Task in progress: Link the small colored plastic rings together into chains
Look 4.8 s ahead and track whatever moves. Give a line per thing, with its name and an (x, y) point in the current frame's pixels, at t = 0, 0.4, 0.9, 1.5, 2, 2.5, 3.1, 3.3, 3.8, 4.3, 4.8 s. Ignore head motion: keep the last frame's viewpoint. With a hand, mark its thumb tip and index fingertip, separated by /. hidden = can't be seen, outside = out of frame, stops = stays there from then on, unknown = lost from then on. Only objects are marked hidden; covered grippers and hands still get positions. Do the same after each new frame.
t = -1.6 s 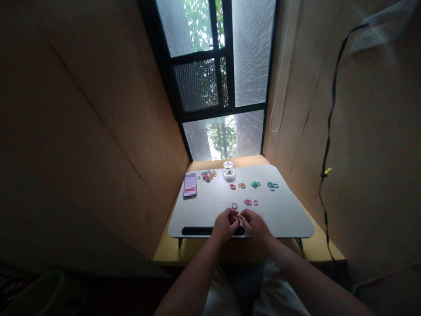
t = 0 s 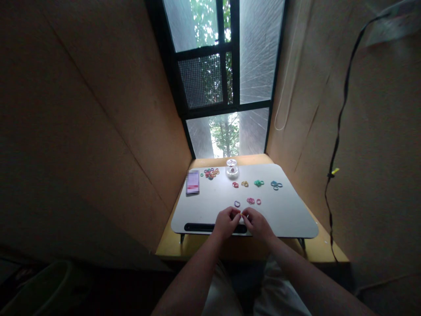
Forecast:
small yellow ring: (241, 214) (242, 215) (242, 214) (242, 214) (241, 214) (242, 213) (241, 212) (241, 212) (242, 212) (244, 209) (248, 178)
right hand: (244, 216)/(243, 218) (245, 216)/(244, 217) (245, 216)/(244, 218) (244, 216)/(243, 213) (243, 217)/(242, 215) (243, 215)/(242, 217) (243, 214)/(242, 215) (244, 215)/(242, 215) (243, 215)/(242, 215) (247, 209)/(247, 211) (251, 177)/(251, 178)

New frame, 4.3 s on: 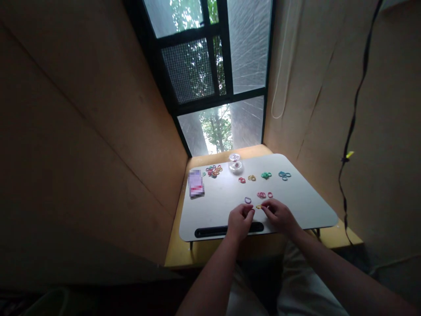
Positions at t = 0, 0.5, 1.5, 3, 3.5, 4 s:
small yellow ring: (259, 207) (255, 172) (255, 176) stops
left hand: (254, 211)/(253, 208) (254, 211)/(254, 208) (252, 215)/(254, 215) (225, 182)/(223, 178) (220, 179)/(220, 178) (217, 172)/(217, 171)
right hand: (262, 207)/(262, 208) (258, 171)/(258, 172) (262, 175)/(266, 182) (277, 188)/(280, 192) stops

